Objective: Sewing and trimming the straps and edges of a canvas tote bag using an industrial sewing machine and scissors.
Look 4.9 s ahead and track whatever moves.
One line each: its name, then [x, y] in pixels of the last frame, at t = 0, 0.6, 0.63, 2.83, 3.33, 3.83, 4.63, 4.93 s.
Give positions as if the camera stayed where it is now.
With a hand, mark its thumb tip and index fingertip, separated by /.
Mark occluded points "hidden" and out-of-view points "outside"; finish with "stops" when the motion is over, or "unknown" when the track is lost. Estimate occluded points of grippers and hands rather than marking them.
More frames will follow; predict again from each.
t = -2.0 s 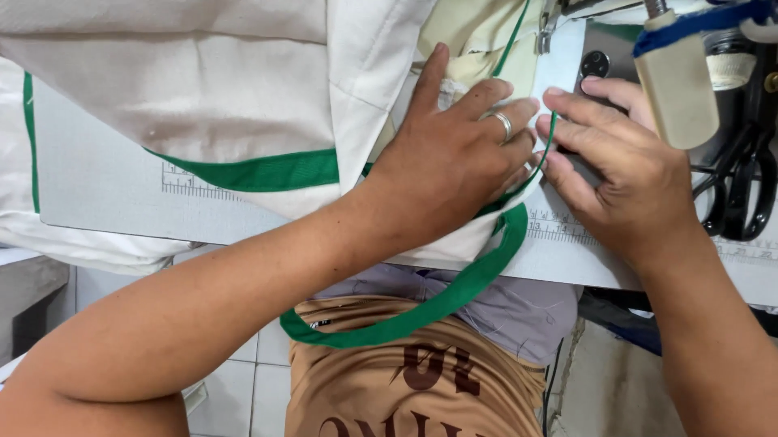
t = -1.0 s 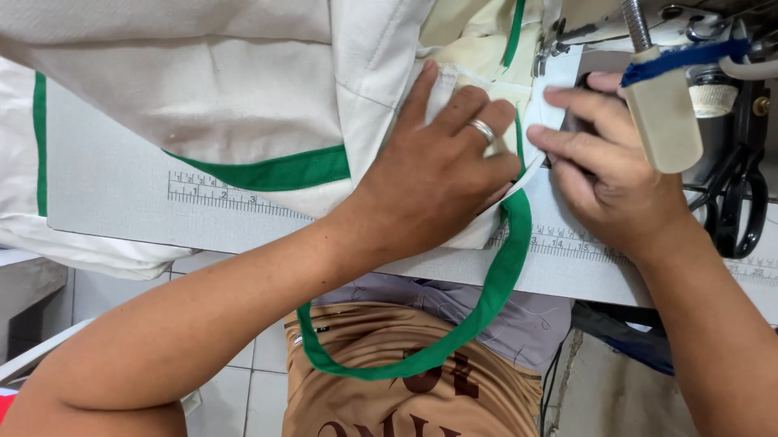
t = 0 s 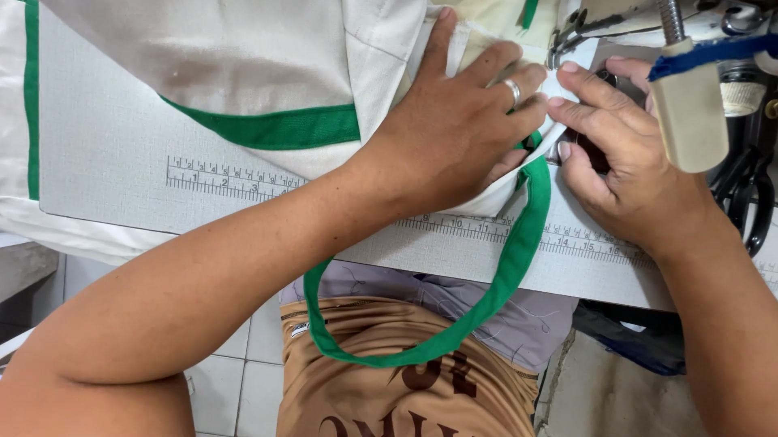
cream canvas tote bag with green straps: [353, 75] [350, 73] [350, 73] [331, 31] [201, 70] [177, 60] [178, 78] [172, 89]
black tailor's scissors: [748, 158] [748, 158] [748, 158] [748, 158] [748, 158] [748, 158] [733, 164] [674, 218]
left hand: [519, 148]/[539, 104] [483, 150]/[515, 150] [484, 150]/[518, 148] [535, 121]/[529, 7] [446, 153]/[425, 51] [399, 96]/[422, 97] [433, 85]/[422, 104] [444, 86]/[425, 99]
right hand: [567, 138]/[551, 105] [578, 125]/[558, 91] [579, 124]/[559, 90] unknown

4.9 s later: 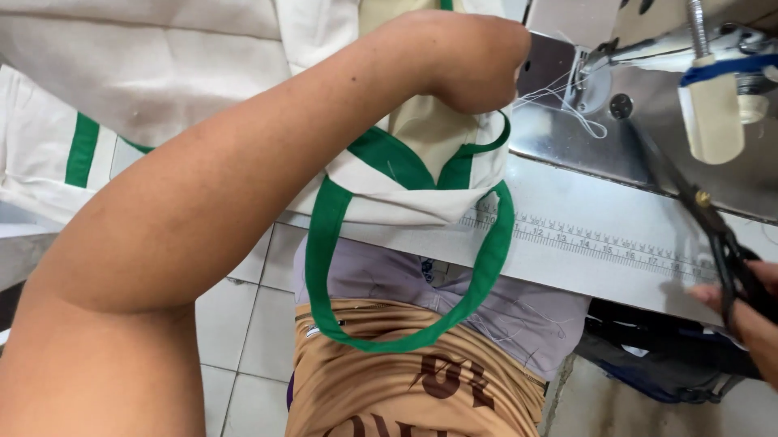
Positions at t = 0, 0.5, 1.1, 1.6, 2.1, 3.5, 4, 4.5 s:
cream canvas tote bag with green straps: [261, 67] [259, 64] [300, 62] [315, 65] [315, 75] [325, 86] [312, 112] [317, 132]
black tailor's scissors: [705, 206] [585, 186] [552, 273] [561, 229] [567, 199] [612, 208] hidden hidden
left hand: [500, 83]/[481, 95] [490, 77]/[480, 91] [477, 133]/[439, 152] [448, 91]/[460, 89] [436, 94]/[445, 97] [446, 136]/[465, 150] [386, 36]/outside outside/[334, 17]
right hand: [692, 291]/[721, 269] [604, 271]/[638, 243] [593, 375]/[512, 329] [510, 318]/[529, 303] [506, 283]/[558, 272] [557, 279]/[609, 282] unknown

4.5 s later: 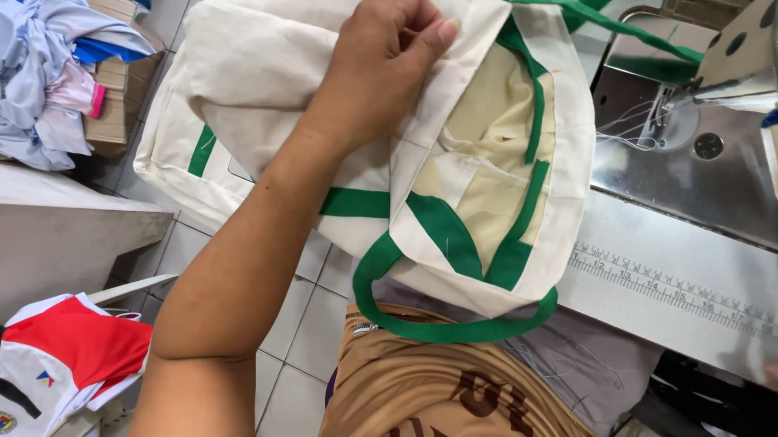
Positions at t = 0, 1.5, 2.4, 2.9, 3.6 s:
cream canvas tote bag with green straps: [401, 146] [415, 163] [423, 179] [424, 180] [422, 172]
black tailor's scissors: hidden [646, 228] [643, 196] [642, 192] [607, 188]
left hand: [452, 22]/[430, 52] [481, 82]/[455, 102] [514, 74]/[513, 78] [494, 102]/[514, 68] [459, 98]/[470, 82]

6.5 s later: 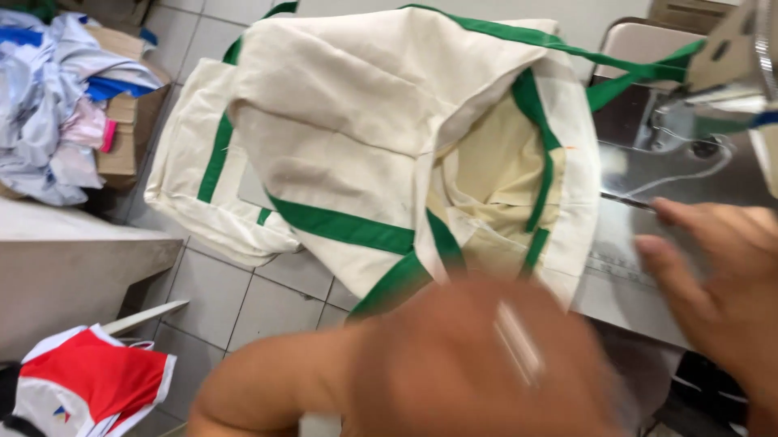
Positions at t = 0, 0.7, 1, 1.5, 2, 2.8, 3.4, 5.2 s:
cream canvas tote bag with green straps: [413, 152] outside [365, 17] [375, 57] [398, 77] [391, 112] [376, 103] [328, 150]
left hand: outside [239, 73]/[238, 20] [204, 171]/[193, 94] unknown
right hand: [656, 228]/[672, 182] [528, 26]/[527, 30] outside [603, 88]/[583, 66] [519, 104]/[512, 95] [524, 78]/[527, 102] [525, 85]/[531, 91] unknown

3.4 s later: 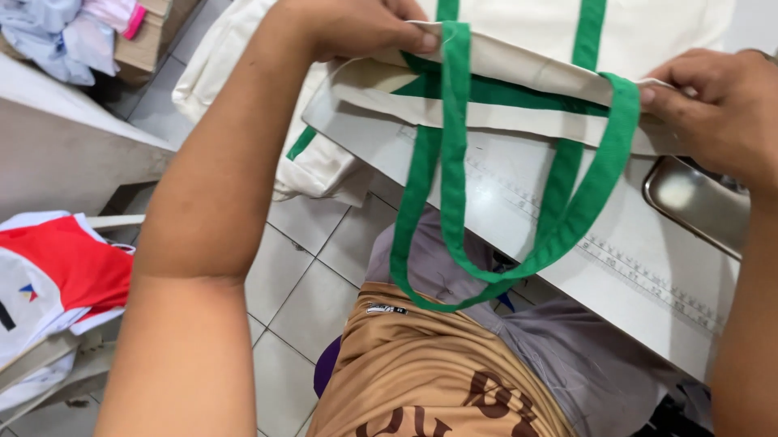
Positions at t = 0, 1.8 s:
cream canvas tote bag with green straps: [517, 55] [439, 92]
left hand: [436, 48]/[433, 54] [407, 162]/[379, 160]

